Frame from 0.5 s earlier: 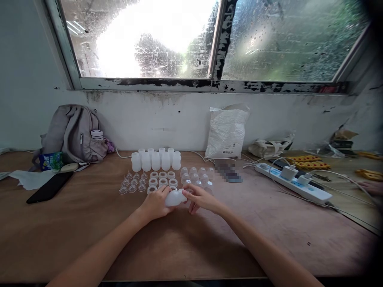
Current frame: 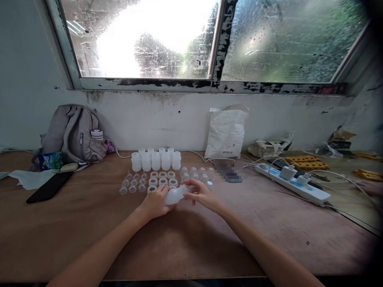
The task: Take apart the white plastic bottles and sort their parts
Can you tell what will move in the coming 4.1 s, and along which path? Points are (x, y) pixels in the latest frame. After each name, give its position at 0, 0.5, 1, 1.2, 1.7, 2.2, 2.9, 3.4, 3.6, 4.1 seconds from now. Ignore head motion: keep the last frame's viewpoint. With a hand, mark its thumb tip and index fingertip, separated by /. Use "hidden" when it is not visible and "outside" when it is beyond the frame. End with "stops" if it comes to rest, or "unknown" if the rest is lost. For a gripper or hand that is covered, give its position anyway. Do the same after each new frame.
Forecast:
white plastic bottle: (172, 196) (169, 188) (172, 188) (174, 190) (183, 173) (188, 153) (181, 157) stops
translucent screw collar ring: (183, 191) (184, 192) (180, 204) (180, 204) (180, 204) (179, 204) (177, 203) (177, 203) (177, 204) (172, 193)
clear silicone nipple: (188, 189) (189, 192) (180, 199) (180, 199) (180, 199) (179, 200) (176, 199) (176, 199) (176, 200) (172, 192)
left hand: (175, 205)/(172, 193) (174, 194)/(169, 187) (177, 194)/(170, 183) (178, 197)/(170, 184) (174, 193)/(165, 176) (182, 206)/(181, 198) (180, 205)/(179, 198) (179, 204)/(178, 198) (179, 203)/(179, 198) (175, 195)/(176, 191)
right hand: (184, 193)/(182, 185) (183, 196)/(183, 189) (184, 194)/(186, 176) (186, 194)/(184, 188) (195, 179)/(193, 181) (193, 149)/(192, 149) (184, 153)/(181, 151) (186, 154)/(182, 149) (189, 152)/(184, 147) (177, 197)/(173, 187)

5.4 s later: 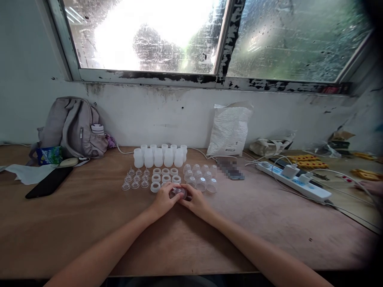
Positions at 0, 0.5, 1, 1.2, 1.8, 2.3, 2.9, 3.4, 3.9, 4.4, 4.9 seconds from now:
translucent screw collar ring: (180, 193) (181, 195) (184, 198) (182, 199) (186, 197) (185, 196) (184, 192) (180, 197) (177, 201) (177, 200) (154, 200)
clear silicone nipple: (178, 191) (179, 194) (182, 198) (181, 199) (182, 196) (181, 195) (166, 187) (163, 184) (166, 190) (156, 197) (122, 194)
left hand: (181, 194)/(183, 189) (179, 193)/(180, 193) (180, 195)/(180, 197) (179, 195)/(181, 198) (180, 192)/(183, 193) (182, 190)/(183, 191) (168, 179)/(169, 183) (163, 176)/(166, 181) (167, 179)/(167, 188) (159, 197)/(160, 193) (125, 196)/(123, 189)
right hand: (179, 199)/(177, 188) (178, 202)/(177, 189) (180, 204)/(178, 192) (181, 206)/(178, 194) (186, 202)/(183, 191) (182, 201)/(185, 194) (180, 195)/(182, 188) (179, 205)/(176, 192) (177, 207)/(176, 195) (181, 205)/(179, 201) (160, 206)/(156, 202)

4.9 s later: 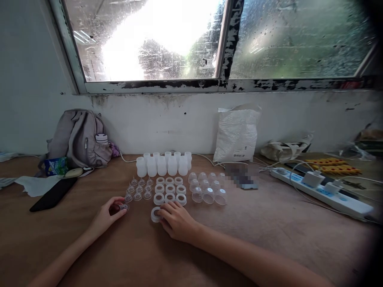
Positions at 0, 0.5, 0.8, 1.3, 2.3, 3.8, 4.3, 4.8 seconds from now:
translucent screw collar ring: (157, 214) (157, 212) (157, 212) (157, 212) (157, 212) (186, 211) (183, 213) (181, 221)
clear silicone nipple: (147, 195) (147, 195) (147, 195) (147, 195) (147, 195) (181, 226) stops
left hand: (126, 209)/(125, 201) (128, 208)/(125, 204) (128, 209)/(128, 201) (180, 211)/(182, 208) (146, 185)/(146, 185) (178, 218)/(184, 220) (178, 223)/(178, 203) (176, 219)/(182, 208)
right hand: (163, 222)/(158, 217) (161, 217)/(158, 211) (170, 213)/(166, 208) (189, 205)/(185, 205) (189, 208)/(183, 201) (189, 222)/(185, 208) (186, 221)/(182, 208) (181, 225)/(178, 214)

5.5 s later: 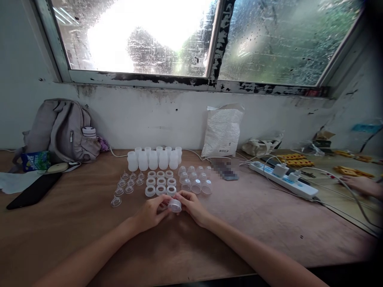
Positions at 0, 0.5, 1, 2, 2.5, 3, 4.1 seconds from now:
left hand: (170, 211)/(175, 202) (165, 203)/(168, 199) (166, 207)/(167, 203) (169, 203)/(171, 200) (165, 207)/(168, 199) (166, 206)/(168, 199) (168, 202)/(168, 202)
right hand: (177, 194)/(174, 199) (171, 204)/(169, 195) (174, 207)/(172, 204) (173, 203)/(172, 201) (173, 207)/(170, 200) (173, 206)/(171, 200) (172, 204)/(171, 202)

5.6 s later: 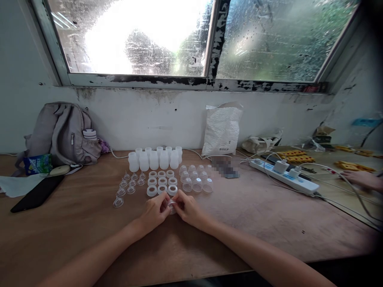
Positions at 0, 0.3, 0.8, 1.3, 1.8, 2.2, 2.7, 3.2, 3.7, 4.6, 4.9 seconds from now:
white plastic bottle: (179, 155) (179, 155) (179, 155) (179, 155) (179, 155) (179, 155) (179, 155) (179, 155) (179, 155) (187, 148) (175, 204)
translucent screw collar ring: (171, 204) (171, 203) (171, 203) (171, 204) (166, 207) (165, 203) (167, 208) (170, 202) (168, 203) (168, 200) (161, 191)
clear silicone nipple: (171, 207) (171, 206) (171, 207) (171, 208) (168, 202) (168, 198) (168, 205) (170, 197) (168, 200) (167, 198) (158, 188)
left hand: (168, 206)/(169, 205) (168, 205)/(170, 201) (169, 205)/(169, 203) (168, 205)/(168, 205) (164, 207)/(165, 205) (164, 204)/(164, 204) (161, 208)/(164, 211) (168, 209)/(170, 202) (169, 204)/(168, 195) (167, 200)/(167, 195) (160, 187)/(160, 188)
right hand: (173, 204)/(174, 203) (175, 205)/(173, 200) (176, 206)/(172, 200) (175, 207)/(173, 205) (175, 218)/(168, 207) (174, 211)/(170, 201) (172, 213)/(170, 208) (180, 206)/(175, 202) (183, 172)/(179, 171) (191, 145)/(192, 143) (176, 202)/(178, 187)

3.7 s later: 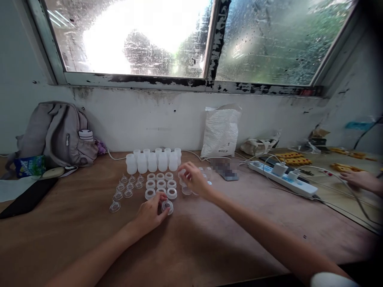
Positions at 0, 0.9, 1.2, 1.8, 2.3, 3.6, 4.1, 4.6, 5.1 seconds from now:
white plastic bottle: (178, 156) (187, 151) (175, 210) (167, 212) (170, 213) (174, 214) (174, 213) (174, 213) (170, 217)
translucent screw collar ring: (168, 208) (167, 205) (159, 195) (167, 200) (170, 202) (174, 201) (173, 200) (173, 199) (167, 214)
clear silicone nipple: (167, 205) (166, 202) (157, 192) (167, 193) (170, 196) (174, 195) (174, 195) (173, 194) (166, 213)
left hand: (168, 208)/(167, 199) (167, 204)/(166, 200) (159, 191)/(159, 192) (162, 188)/(168, 191) (176, 209)/(173, 194) (167, 201)/(166, 194) (166, 201)/(166, 194) (168, 203)/(173, 195) (183, 224)/(177, 213)
right hand: (183, 175)/(178, 174) (190, 147)/(192, 145) (176, 207)/(177, 192) (162, 226)/(162, 213) (168, 225)/(164, 212) (172, 224)/(165, 204) (172, 225)/(167, 208) (170, 224)/(165, 200) (169, 234)/(164, 214)

